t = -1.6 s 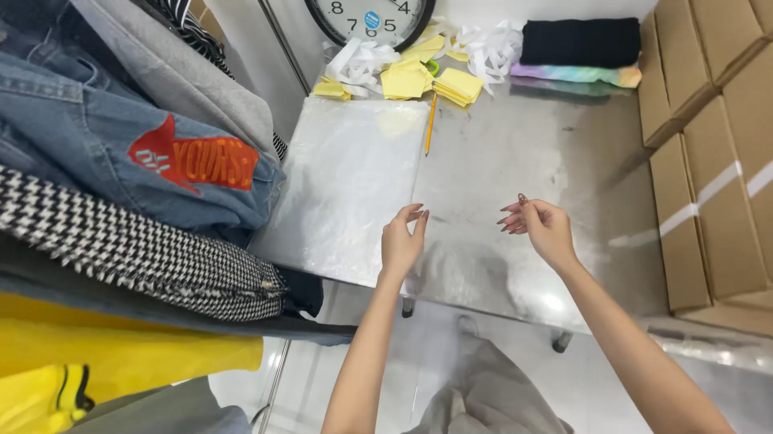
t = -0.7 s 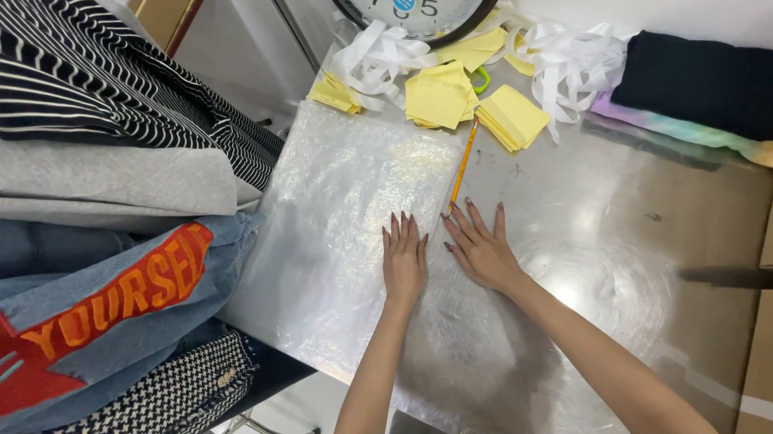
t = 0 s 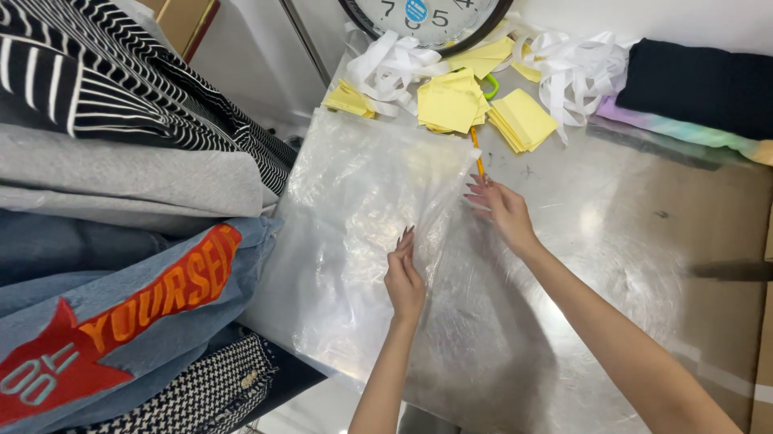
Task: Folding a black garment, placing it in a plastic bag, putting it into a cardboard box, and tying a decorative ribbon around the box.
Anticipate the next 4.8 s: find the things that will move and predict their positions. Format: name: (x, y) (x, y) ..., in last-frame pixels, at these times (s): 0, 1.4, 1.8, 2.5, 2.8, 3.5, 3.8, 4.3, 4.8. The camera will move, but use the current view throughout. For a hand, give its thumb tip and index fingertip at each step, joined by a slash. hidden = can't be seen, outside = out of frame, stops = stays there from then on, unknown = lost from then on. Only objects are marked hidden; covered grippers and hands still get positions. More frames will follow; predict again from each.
clear plastic bag: (372, 235) (431, 260) (435, 269) (432, 280) (446, 271) (459, 261) (475, 259) (471, 252) (481, 270)
left hand: (406, 251)/(413, 249) (492, 352)/(500, 300) (451, 372)/(472, 320) (531, 247)/(542, 238) (574, 209)/(578, 208) (570, 187)/(569, 197) (565, 166)/(566, 175) (563, 149)/(562, 162) (600, 189)/(564, 184)
right hand: (487, 181)/(474, 179) (572, 369)/(560, 361) (564, 405)/(557, 404) (581, 223)/(587, 222) (572, 222)/(577, 214) (564, 228)/(573, 234) (564, 295)/(574, 302) (604, 351)/(602, 336) (591, 271)/(589, 269)

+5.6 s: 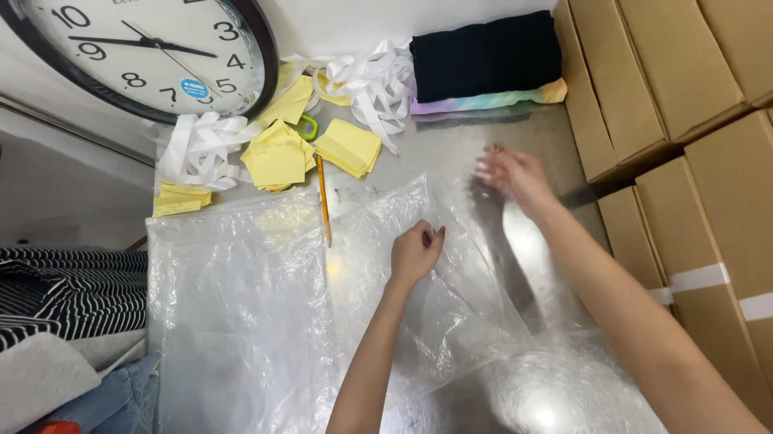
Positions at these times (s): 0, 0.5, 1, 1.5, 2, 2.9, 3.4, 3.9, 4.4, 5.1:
clear plastic bag: (374, 307) (389, 291) (385, 292) (369, 325) (330, 333) (344, 328) (340, 297) (338, 309) (341, 302) (333, 308)
folded black garment: (486, 57) (493, 57) (498, 54) (548, 118) (494, 321) (430, 312) (402, 302) (289, 297) (234, 335) (228, 317)
left hand: (444, 231)/(434, 243) (454, 225)/(442, 241) (460, 245)/(442, 243) (426, 265)/(432, 237) (437, 296)/(442, 275) (407, 329)/(403, 339) (389, 385)/(400, 388) (376, 397)/(387, 398) (360, 386)/(369, 381) (344, 395)/(359, 394)
right hand: (495, 152)/(490, 151) (500, 72)/(493, 72) (496, 52)/(494, 49) (564, 116)/(557, 106) (516, 287)/(507, 281) (434, 300)/(426, 293) (386, 272)/(382, 266) (291, 267)/(289, 263) (315, 380)/(272, 324) (253, 315)/(266, 314)

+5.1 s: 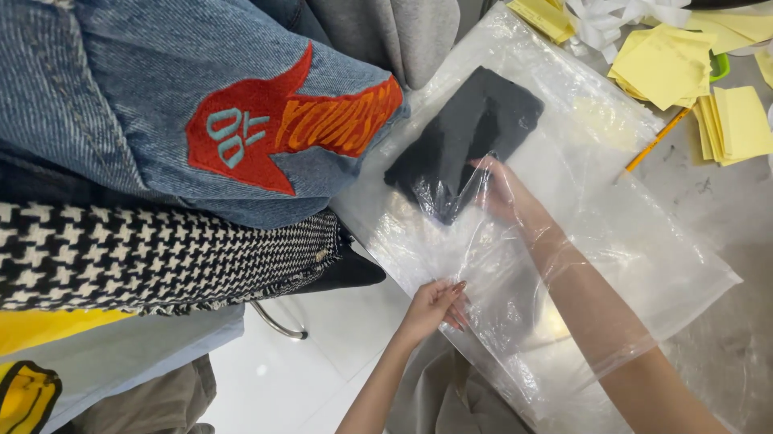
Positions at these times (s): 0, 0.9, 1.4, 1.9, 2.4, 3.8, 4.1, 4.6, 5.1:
clear plastic bag: (525, 223) (532, 242) (532, 257) (521, 250) (515, 251) (504, 216) (504, 209) (555, 234) (597, 95)
folded black garment: (465, 142) (462, 146) (462, 146) (462, 146) (462, 146) (457, 140) (466, 147) (561, 235) (605, 82)
left hand: (462, 285)/(466, 296) (539, 374)/(532, 371) (519, 376)/(519, 386) (509, 367)/(510, 386) (507, 377)/(508, 399) (416, 254)/(417, 251) (397, 239)/(403, 249) (403, 139)/(400, 165) (449, 10)/(448, 18)
right hand: (469, 160)/(468, 170) (608, 334)/(577, 381) (528, 373)/(535, 394) (520, 383)/(522, 396) (545, 352)/(552, 365) (583, 155)/(573, 157) (595, 158)/(596, 157) outside (761, 136)/(761, 149)

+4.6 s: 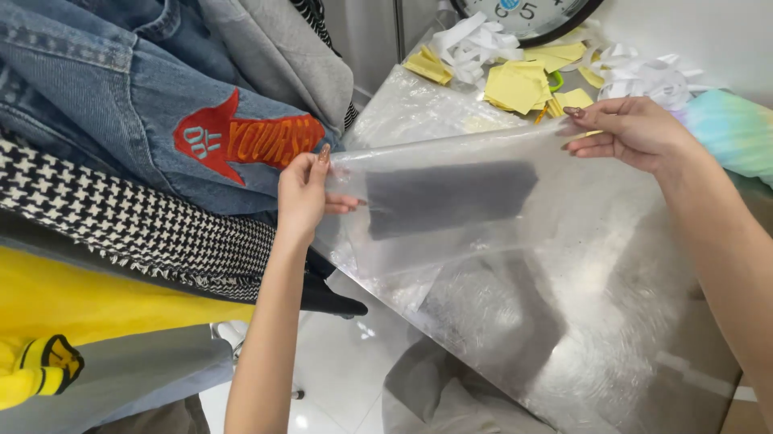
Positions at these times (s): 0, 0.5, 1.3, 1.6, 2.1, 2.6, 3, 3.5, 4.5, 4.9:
clear plastic bag: (447, 199) (458, 104) (428, 177) stops
folded black garment: (449, 198) (460, 99) (442, 167) (441, 171) (447, 165) stops
left hand: (325, 152)/(330, 172) (352, 74)/(355, 80) (350, 171)/(348, 185) (342, 182)/(343, 190) (372, 174)/(362, 164) (618, 220)/(608, 210) outside outside outside outside
right hand: (578, 117)/(578, 120) (570, 115)/(574, 123) (497, 226)/(493, 231) (490, 234)/(486, 238) (515, 242)/(509, 245) (701, 311)/(675, 318) outside outside unknown

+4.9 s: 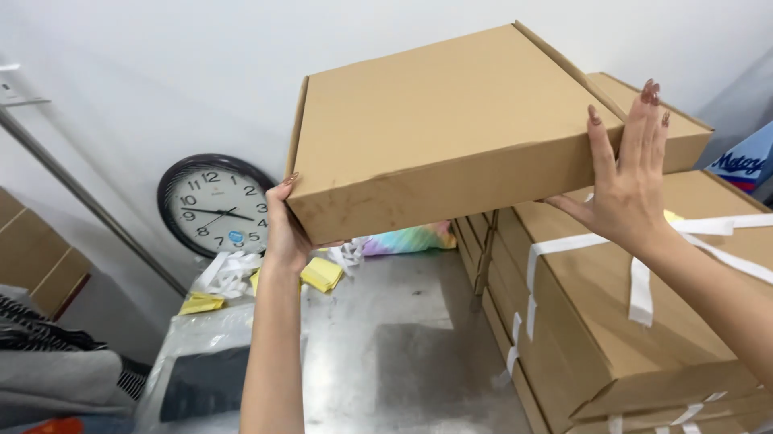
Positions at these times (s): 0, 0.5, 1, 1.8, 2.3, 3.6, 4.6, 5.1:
clear plastic bag: (205, 386) (205, 386) (205, 386) (205, 386) (205, 386) (205, 386) (239, 387) (236, 389)
folded black garment: (205, 383) (205, 383) (205, 383) (205, 383) (205, 383) (205, 383) (237, 376) (235, 376)
brown cardboard mailer box: (453, 139) (380, 271) (395, 357) (399, 367) (388, 413) (409, 330) (400, 330) (400, 330)
left hand: (289, 185)/(307, 179) (231, 307)/(273, 305) (283, 372)/(309, 377) (300, 411)/(299, 393) (246, 383)/(280, 349) (328, 298)/(317, 287) (180, 387)/(183, 394) (194, 387)/(200, 394)
right hand: (538, 193)/(595, 113) (491, 325)/(509, 257) (494, 413)/(504, 348) (520, 418)/(507, 411) (553, 376)/(555, 330) (469, 262)/(479, 241) (324, 362)/(338, 348) (314, 358)/(323, 338)

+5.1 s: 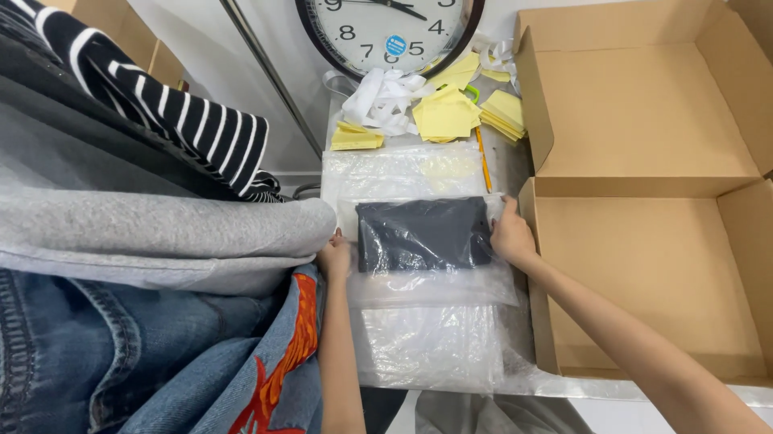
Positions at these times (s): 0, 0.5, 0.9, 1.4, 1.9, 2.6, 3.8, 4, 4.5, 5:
clear plastic bag: (425, 247) (501, 236) (684, 267) (666, 269) (727, 261) (727, 261) (727, 261) (727, 261) hidden hidden
folded black garment: (424, 234) (497, 220) (685, 251) (668, 257) (735, 246) (735, 246) (735, 246) (735, 246) hidden hidden
brown cardboard mailer box: (652, 211) (652, 211) (652, 211) (652, 211) (668, 207) (660, 192) outside outside (659, 250) (688, 273)
left hand: (341, 228)/(343, 235) (379, 222)/(374, 220) (516, 232)/(519, 238) (522, 250)/(520, 252) (534, 176)/(515, 166) (518, 172)/(512, 164) (541, 189)/(553, 128) (529, 235)/(563, 204) (513, 298)/(518, 301) (523, 311)/(520, 295)
right hand: (497, 221)/(505, 198) (598, 200)/(602, 174) (761, 232)/(757, 209) (706, 248)/(697, 228) (767, 165)/(769, 164) outside outside outside outside/(760, 279) outside

